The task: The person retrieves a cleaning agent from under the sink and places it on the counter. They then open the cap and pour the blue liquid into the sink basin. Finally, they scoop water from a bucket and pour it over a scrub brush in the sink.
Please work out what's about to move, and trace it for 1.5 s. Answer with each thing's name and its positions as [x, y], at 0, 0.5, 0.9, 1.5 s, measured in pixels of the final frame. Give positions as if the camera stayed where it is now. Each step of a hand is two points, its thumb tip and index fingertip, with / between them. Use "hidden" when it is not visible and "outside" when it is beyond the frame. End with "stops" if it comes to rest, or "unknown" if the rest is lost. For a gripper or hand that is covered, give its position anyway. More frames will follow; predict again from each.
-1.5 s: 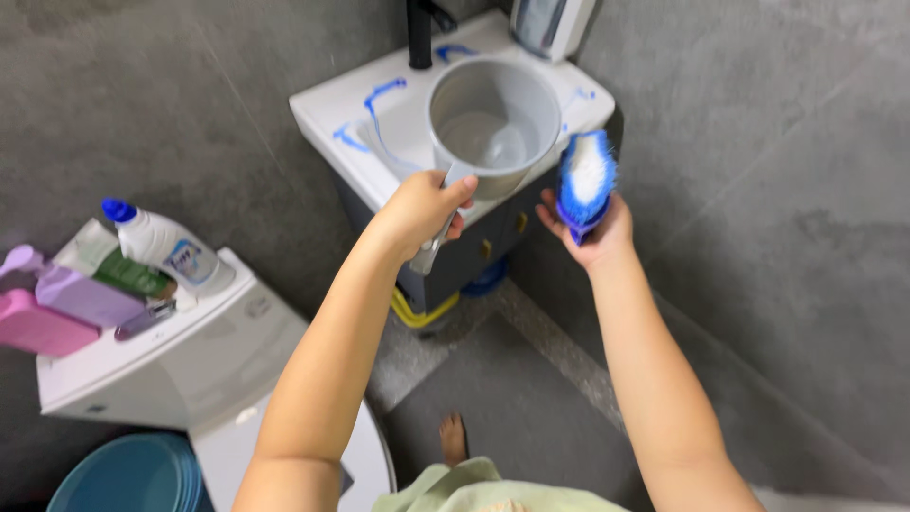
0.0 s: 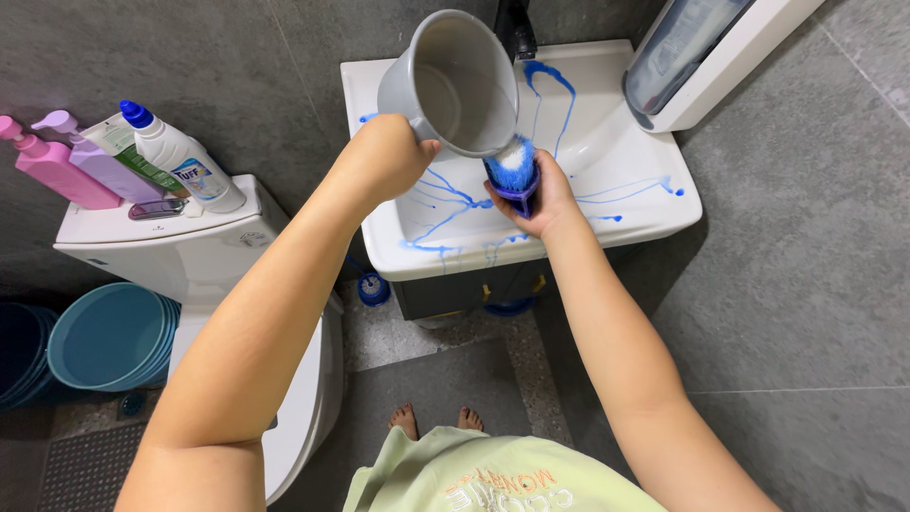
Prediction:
gray plastic water dipper: [452, 85] [452, 83] [439, 101] [388, 103]
blue scrub brush: [512, 175] [507, 176] [506, 160] [484, 167]
left hand: [437, 143]/[410, 161] [435, 141]/[407, 160] [414, 143]/[405, 171] [374, 150]/[378, 174]
right hand: [530, 147]/[500, 157] [527, 148]/[494, 159] [534, 129]/[508, 152] [506, 186]/[499, 156]

